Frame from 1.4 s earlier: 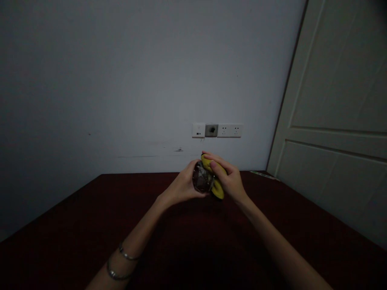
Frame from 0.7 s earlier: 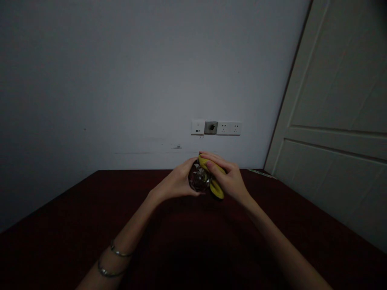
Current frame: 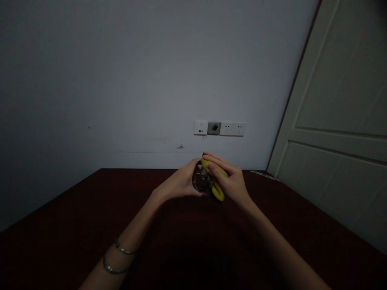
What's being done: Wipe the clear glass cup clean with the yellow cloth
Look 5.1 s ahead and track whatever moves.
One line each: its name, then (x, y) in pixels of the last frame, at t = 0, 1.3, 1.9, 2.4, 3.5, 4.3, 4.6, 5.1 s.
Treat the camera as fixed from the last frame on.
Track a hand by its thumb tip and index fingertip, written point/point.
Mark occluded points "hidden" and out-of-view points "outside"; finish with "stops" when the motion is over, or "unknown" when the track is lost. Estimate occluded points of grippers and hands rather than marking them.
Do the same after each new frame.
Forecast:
yellow cloth: (216, 176) (214, 169) (209, 167) (217, 173) (216, 174) (212, 174) (212, 172) (215, 174)
left hand: (208, 195)/(210, 161) (209, 190)/(205, 163) (209, 189)/(202, 164) (212, 198)/(207, 165) (215, 198)/(208, 171) (210, 183)/(206, 174) (209, 180)/(208, 178) (205, 189)/(207, 183)
right hand: (209, 166)/(202, 159) (210, 168)/(203, 159) (208, 173)/(199, 163) (213, 164)/(207, 158) (215, 164)/(210, 157) (217, 170)/(206, 157) (200, 192)/(204, 157) (204, 183)/(209, 155)

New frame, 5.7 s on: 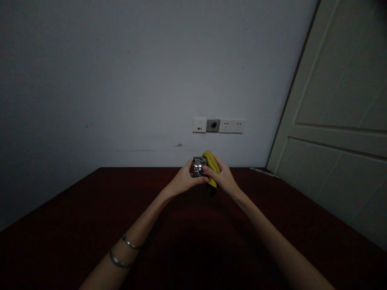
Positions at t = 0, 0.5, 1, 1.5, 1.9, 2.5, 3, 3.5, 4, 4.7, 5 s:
left hand: (209, 180)/(204, 164) (208, 186)/(201, 161) (209, 191)/(201, 156) (208, 187)/(202, 156) (211, 189)/(205, 160) (212, 188)/(205, 159) (214, 189)/(204, 158) (213, 187)/(204, 159) (209, 179)/(202, 159) (209, 183)/(203, 163) (211, 184)/(203, 162)
right hand: (203, 166)/(205, 151) (207, 172)/(203, 152) (211, 160)/(203, 153) (202, 173)/(195, 164) (207, 164)/(200, 158) (207, 164)/(200, 159) (215, 158)/(208, 151) (211, 159)/(206, 154) (203, 173)/(197, 166) (201, 176)/(194, 168) (209, 164)/(206, 156)

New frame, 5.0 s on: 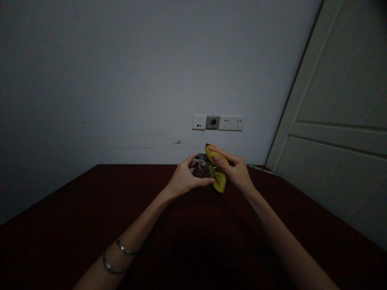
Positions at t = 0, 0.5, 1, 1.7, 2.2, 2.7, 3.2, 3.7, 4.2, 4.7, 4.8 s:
clear glass cup: (203, 167) (201, 166) (201, 168) (202, 167) (202, 167) (199, 166) (202, 168) (197, 167) (198, 172) (202, 173) (202, 174)
yellow cloth: (218, 168) (217, 168) (214, 166) (216, 166) (215, 165) (213, 166) (214, 167) (208, 163) (205, 163) (209, 162) (209, 163)
left hand: (215, 181)/(205, 158) (214, 181)/(205, 157) (209, 169)/(208, 169) (208, 187)/(208, 159) (210, 189)/(204, 155) (210, 185)/(202, 160) (215, 185)/(204, 160) (213, 182)/(203, 159) (211, 184)/(203, 162) stops
right hand: (213, 159)/(209, 150) (212, 156)/(209, 150) (202, 189)/(205, 148) (204, 177)/(209, 146) (204, 169)/(207, 147) (208, 160)/(204, 145) (214, 156)/(205, 150) (204, 172)/(196, 165) (202, 169)/(194, 164) (205, 164)/(197, 159) (204, 165)/(197, 160)

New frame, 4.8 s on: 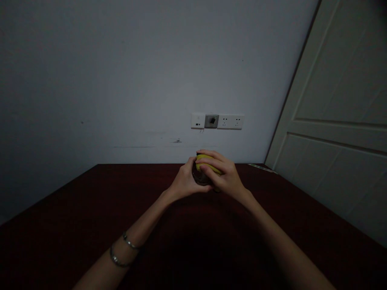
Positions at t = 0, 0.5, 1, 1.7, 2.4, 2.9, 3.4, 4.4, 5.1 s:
clear glass cup: (201, 174) (198, 172) (200, 168) (197, 166) (196, 166) (193, 163) (198, 164) (199, 165) (206, 166)
yellow cloth: (207, 164) (207, 164) (214, 166) (210, 165) (206, 164) (202, 165) (210, 165) (211, 166) (218, 165)
left hand: (212, 186)/(203, 162) (210, 184)/(201, 160) (214, 182)/(201, 159) (211, 179)/(201, 159) (211, 180)/(203, 158) (209, 177)/(202, 157) (213, 178)/(204, 157) (209, 169)/(210, 168) (204, 183)/(209, 171)
right hand: (203, 166)/(196, 161) (203, 167)/(195, 161) (210, 157)/(203, 153) (205, 166)/(199, 159) (203, 171)/(195, 165) (200, 175)/(192, 167) (206, 167)/(201, 159) (202, 184)/(200, 152) (205, 175)/(210, 146)

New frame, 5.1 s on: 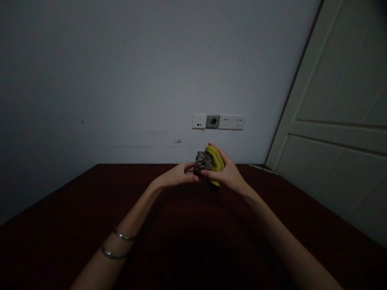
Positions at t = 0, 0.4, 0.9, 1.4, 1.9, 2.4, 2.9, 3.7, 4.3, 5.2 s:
clear glass cup: (204, 164) (201, 163) (197, 165) (194, 163) (199, 165) (202, 168) (197, 167) (200, 167) (198, 163) (202, 165)
yellow cloth: (215, 163) (213, 163) (211, 164) (205, 161) (210, 163) (214, 167) (207, 162) (212, 164) (210, 162) (214, 165)
left hand: (201, 180)/(207, 169) (206, 181)/(197, 148) (205, 181)/(201, 155) (205, 176)/(197, 149) (210, 180)/(201, 153) (211, 183)/(205, 153) (210, 179)/(203, 158) (213, 182)/(206, 157) (209, 177)/(203, 155) (211, 179)/(204, 155)
right hand: (202, 172)/(208, 144) (201, 169)/(205, 146) (203, 165)/(202, 146) (203, 165)/(195, 151) (206, 157)/(200, 150) (207, 152)/(201, 150) (203, 163)/(197, 158) (205, 159)/(200, 155) (204, 161)/(200, 153) (210, 152)/(205, 150)

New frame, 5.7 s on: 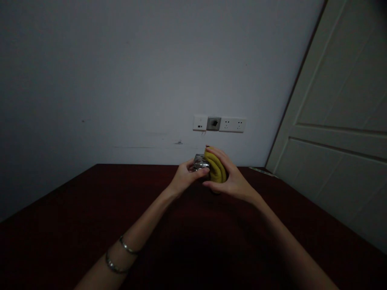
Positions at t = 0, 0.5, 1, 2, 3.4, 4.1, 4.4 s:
clear glass cup: (201, 164) (203, 165) (203, 167) (205, 172) (205, 173) (205, 169) (200, 166)
left hand: (209, 169)/(208, 163) (206, 175)/(208, 164) (211, 186)/(205, 158) (214, 193)/(206, 158) (215, 191)/(207, 160) (214, 187)/(207, 159) (211, 181)/(205, 158)
right hand: (205, 183)/(207, 150) (204, 178)/(210, 148) (206, 170)/(207, 150) (215, 156)/(208, 150) (213, 157)/(205, 155) (216, 156)/(210, 150) (208, 174)/(203, 166)

